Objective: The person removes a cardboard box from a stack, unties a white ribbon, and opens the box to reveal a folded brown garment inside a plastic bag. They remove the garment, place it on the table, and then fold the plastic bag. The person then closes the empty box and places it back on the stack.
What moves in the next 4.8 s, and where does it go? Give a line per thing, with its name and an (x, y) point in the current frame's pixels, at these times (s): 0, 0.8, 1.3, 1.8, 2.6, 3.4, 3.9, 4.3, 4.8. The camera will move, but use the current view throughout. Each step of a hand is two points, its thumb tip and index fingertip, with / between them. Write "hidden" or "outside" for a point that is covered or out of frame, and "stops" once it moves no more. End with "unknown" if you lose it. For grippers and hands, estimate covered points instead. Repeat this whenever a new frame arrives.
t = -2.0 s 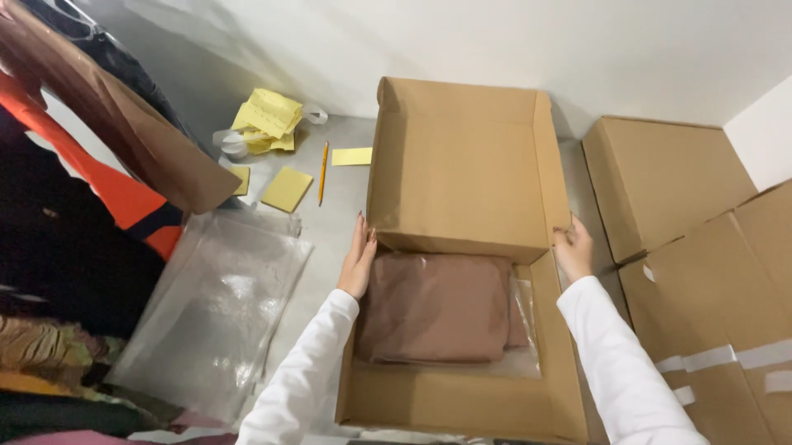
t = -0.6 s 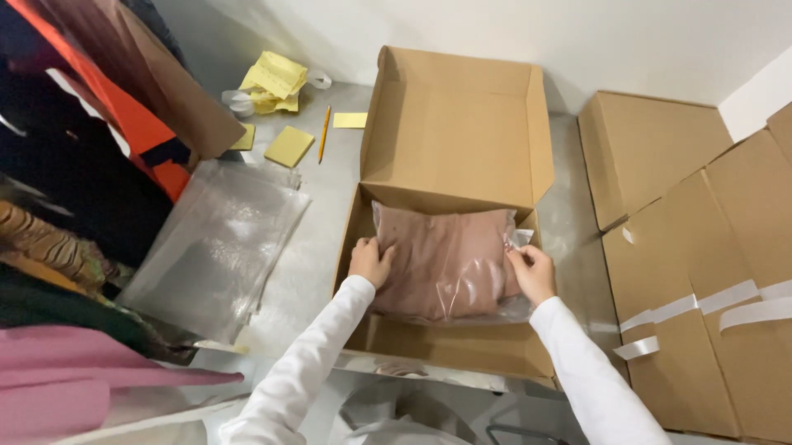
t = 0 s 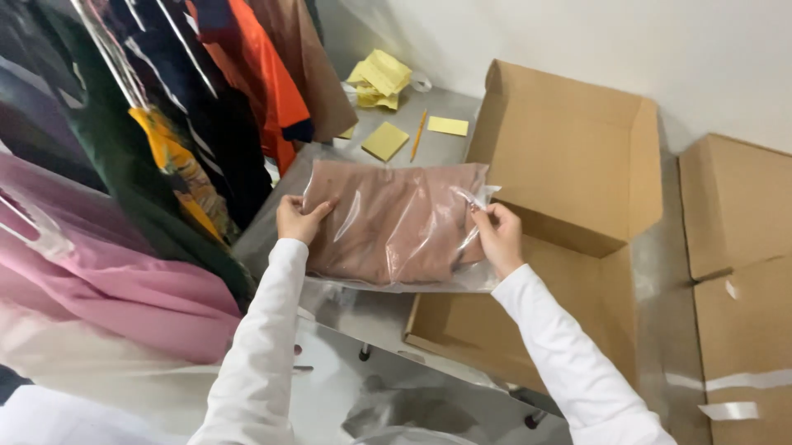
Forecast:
cardboard mailer box: (544, 241) (544, 241) (544, 241) (516, 237) (533, 242) (538, 321) (516, 311) (523, 302) (561, 284)
folded brown garment: (394, 222) (336, 216) (324, 214) stops
clear plastic zip bag: (398, 226) (338, 222) (328, 218) stops
left hand: (331, 204)/(306, 201) (312, 194)/(291, 187) (444, 179)/(429, 166) (446, 171)/(446, 166) (448, 226)/(434, 197) (412, 307)/(433, 260) (399, 334)/(415, 324) (402, 319)/(417, 306) (431, 244)/(445, 208)
right hand: (472, 211)/(475, 216) (404, 233)/(415, 222) (554, 224)/(562, 204) (624, 223)/(622, 224) (618, 262)/(626, 270) (710, 405)/(739, 371) (618, 431)/(598, 405) (645, 413)/(625, 378) (736, 338)/(725, 291)

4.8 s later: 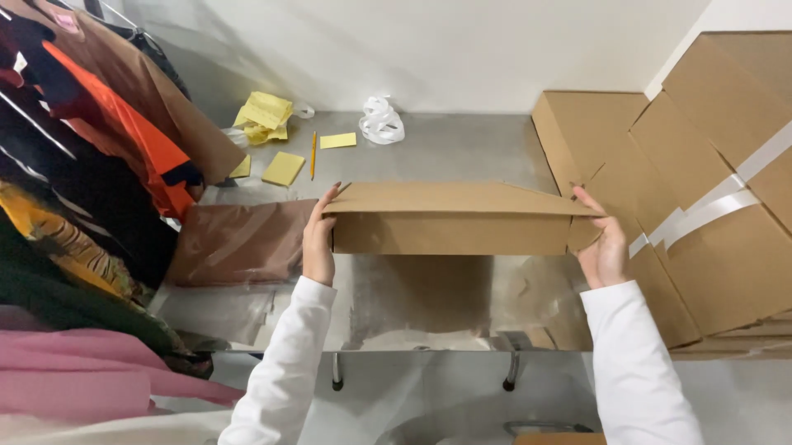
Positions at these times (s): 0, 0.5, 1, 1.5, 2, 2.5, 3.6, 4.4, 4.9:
cardboard mailer box: (455, 220) (455, 173) (452, 180) (446, 250) (454, 187) (498, 123) (503, 143) (548, 146) (597, 142)
left hand: (333, 220)/(337, 187) (337, 170)/(333, 135) (343, 188)/(329, 163) (347, 263)/(343, 271) (374, 227)/(346, 236) (484, 164)/(442, 163) (477, 147)/(451, 155) (523, 120)/(495, 132) (577, 132)/(548, 145)
right hand: (596, 217)/(579, 186) (595, 165)/(573, 131) (575, 176)/(566, 155) (577, 262)/(538, 278) (518, 268)/(517, 263) (492, 198)/(510, 203) (533, 157)/(532, 179) (568, 138)/(560, 170) (580, 157)/(569, 190)

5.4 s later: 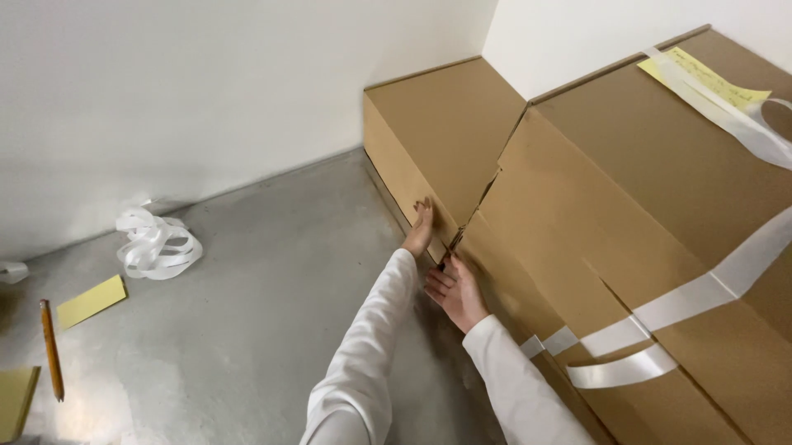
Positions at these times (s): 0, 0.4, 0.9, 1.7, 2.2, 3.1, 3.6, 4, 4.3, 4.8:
cardboard mailer box: (439, 142) (420, 154) stops
clear plastic zip bag: outside outside outside outside outside (70, 427) outside outside outside outside
left hand: (426, 200)/(424, 198) (357, 273)/(366, 267) outside outside outside outside outside outside outside outside
right hand: (452, 254)/(443, 261) (439, 275)/(430, 271) (262, 389)/(252, 389) outside outside (33, 377)/(65, 370) outside outside outside outside

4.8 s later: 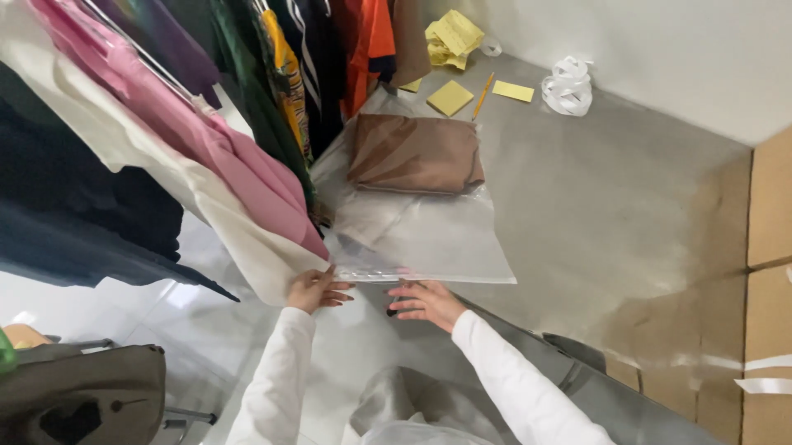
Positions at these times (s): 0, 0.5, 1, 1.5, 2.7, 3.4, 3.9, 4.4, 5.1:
folded brown garment: (415, 155) (415, 155) (415, 155) (415, 155) (415, 155) (427, 155) (433, 156) (472, 208) (584, 234)
clear plastic zip bag: (418, 204) (416, 207) (415, 202) (417, 198) (420, 206) (439, 216) (460, 223) (535, 272) (474, 223)
left hand: (336, 262)/(335, 275) (336, 267)/(335, 266) (323, 261)/(330, 263) (329, 252)/(334, 270) (408, 234)/(402, 233) (425, 240)/(424, 242) (397, 213)/(402, 211) (414, 168)/(412, 168) (396, 147)/(394, 155)
right hand: (408, 285)/(399, 278) (331, 266)/(334, 283) (410, 263)/(413, 274) (506, 274)/(505, 286) (448, 284)/(443, 304) (447, 171)/(445, 183) (449, 171)/(455, 180) (512, 212)/(508, 209) (620, 236)/(612, 237)

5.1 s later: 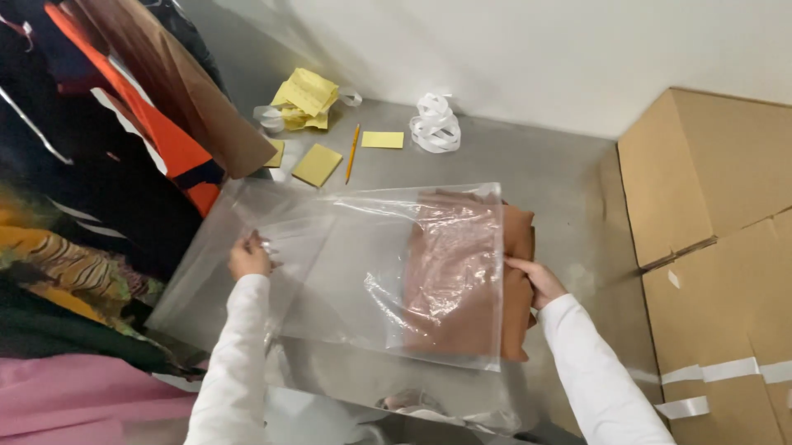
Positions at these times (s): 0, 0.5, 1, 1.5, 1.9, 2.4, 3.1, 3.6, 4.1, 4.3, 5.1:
folded brown garment: (468, 274) (556, 233) (548, 217) (544, 212) (583, 153) (564, 158) (558, 153) stops
clear plastic zip bag: (377, 272) (359, 253) (383, 247) (387, 247) (387, 247) (387, 247) (373, 254) (390, 261) (440, 269) (436, 271) (394, 261)
left hand: (256, 232)/(259, 238) (247, 239)/(241, 242) (406, 234)/(396, 211) (499, 193)/(509, 227) (534, 158)/(526, 147) (517, 173)/(511, 162) (435, 272)/(440, 278) (462, 334)/(465, 340) (482, 397)/(473, 392) (432, 388)/(435, 388) (467, 353)/(469, 357)
right hand: (505, 261)/(502, 259) (583, 226)/(573, 228) (567, 231)/(558, 235) (558, 228)/(553, 232) (591, 153)/(595, 150) (573, 187)/(580, 198) (464, 260)/(474, 253) (473, 304)/(482, 308) (490, 375)/(498, 379) (498, 373)/(502, 372) (495, 347)/(493, 348)

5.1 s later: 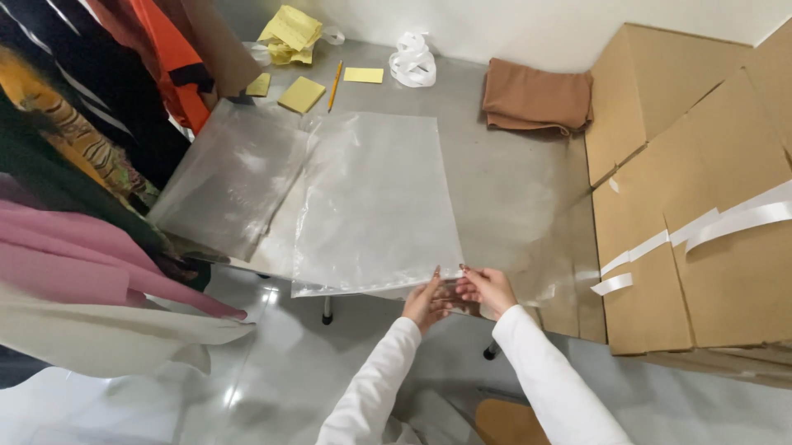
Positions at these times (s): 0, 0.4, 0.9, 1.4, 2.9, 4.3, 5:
clear plastic zip bag: (375, 204) (372, 206) (416, 192) (428, 207) (416, 203) (409, 221) (365, 202)
left hand: (438, 273)/(441, 282) (461, 268)/(462, 278) (360, 265)/(363, 278) (447, 299)/(455, 318) (330, 205)/(327, 182) (304, 226)/(282, 229) (236, 210)/(236, 202)
right hand: (464, 269)/(463, 273) (462, 270)/(459, 275) (508, 256)/(506, 260) (467, 251)/(472, 243) (429, 212)/(433, 194) (493, 233)/(508, 222) (474, 186)/(473, 178)

